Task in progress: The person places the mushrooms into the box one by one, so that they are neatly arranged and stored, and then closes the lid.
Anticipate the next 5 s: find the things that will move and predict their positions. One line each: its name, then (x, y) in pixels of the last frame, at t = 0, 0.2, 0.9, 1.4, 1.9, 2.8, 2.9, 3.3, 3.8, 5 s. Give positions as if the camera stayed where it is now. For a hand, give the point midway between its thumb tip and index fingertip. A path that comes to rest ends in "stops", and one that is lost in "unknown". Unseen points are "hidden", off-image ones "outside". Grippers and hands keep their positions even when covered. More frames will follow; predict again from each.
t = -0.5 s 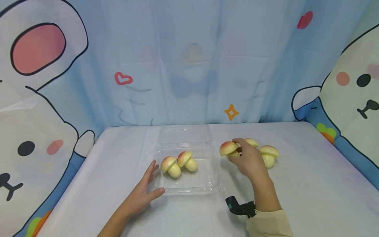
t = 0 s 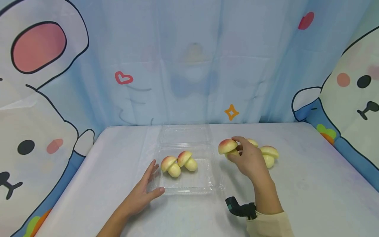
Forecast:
yellow toy mushroom with red-tipped cap: (229, 149) (229, 148) (226, 149) (224, 149) (219, 150) (210, 152) (209, 152) (207, 153) stops
right hand: (239, 146) (239, 145) (237, 145) (234, 146) (230, 146) (222, 148) (221, 149) (219, 150) (216, 151) (216, 151)

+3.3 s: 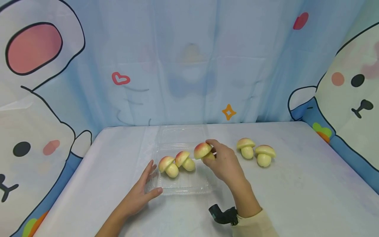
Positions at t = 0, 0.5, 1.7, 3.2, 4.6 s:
yellow toy mushroom with red-tipped cap: (204, 153) (202, 154) (202, 153) (200, 159) (202, 160)
right hand: (216, 149) (214, 151) (213, 151) (211, 156) (179, 158)

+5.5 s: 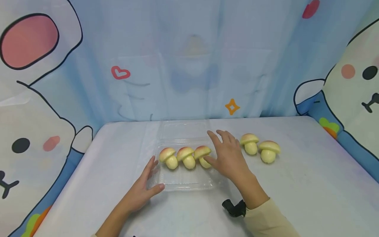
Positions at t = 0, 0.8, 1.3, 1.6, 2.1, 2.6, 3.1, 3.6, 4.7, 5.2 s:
yellow toy mushroom with red-tipped cap: (269, 151) (269, 151) (269, 151) (269, 151) (269, 151) (269, 151) (270, 151) (272, 149) (268, 141) (258, 140)
right hand: (218, 144) (252, 133) (273, 133) (280, 139) (284, 146) (282, 147) (283, 148) (284, 146) (279, 139) (269, 138)

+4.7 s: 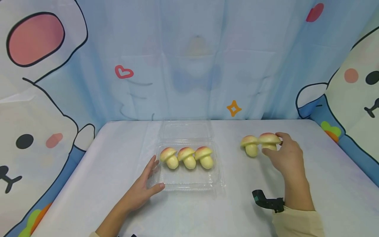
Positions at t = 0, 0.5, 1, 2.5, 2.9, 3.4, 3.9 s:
yellow toy mushroom with red-tipped cap: (269, 143) (259, 142) (249, 142) (225, 145) (213, 149) (199, 156) (189, 164)
right hand: (280, 141) (270, 140) (259, 141) (235, 144) (224, 148) (211, 154) (201, 161)

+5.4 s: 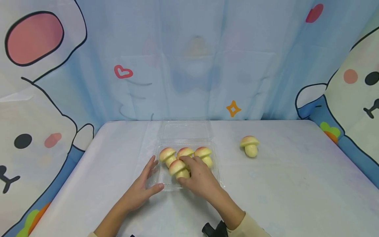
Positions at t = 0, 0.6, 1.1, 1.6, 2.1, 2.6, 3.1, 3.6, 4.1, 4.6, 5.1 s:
right hand: (191, 167) (188, 170) (188, 168) (199, 157) (220, 142) (235, 137) (253, 134) (258, 139) (261, 144) stops

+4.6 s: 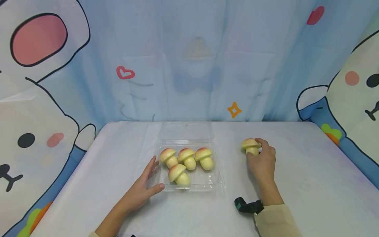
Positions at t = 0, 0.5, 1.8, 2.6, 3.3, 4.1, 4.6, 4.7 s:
yellow toy mushroom with pale pink cap: (251, 147) (250, 147) (246, 143) (244, 142) (240, 140) (226, 146) (219, 150) (217, 151)
right hand: (262, 146) (262, 146) (258, 140) (255, 138) (250, 137) (235, 143) (229, 147) (228, 148)

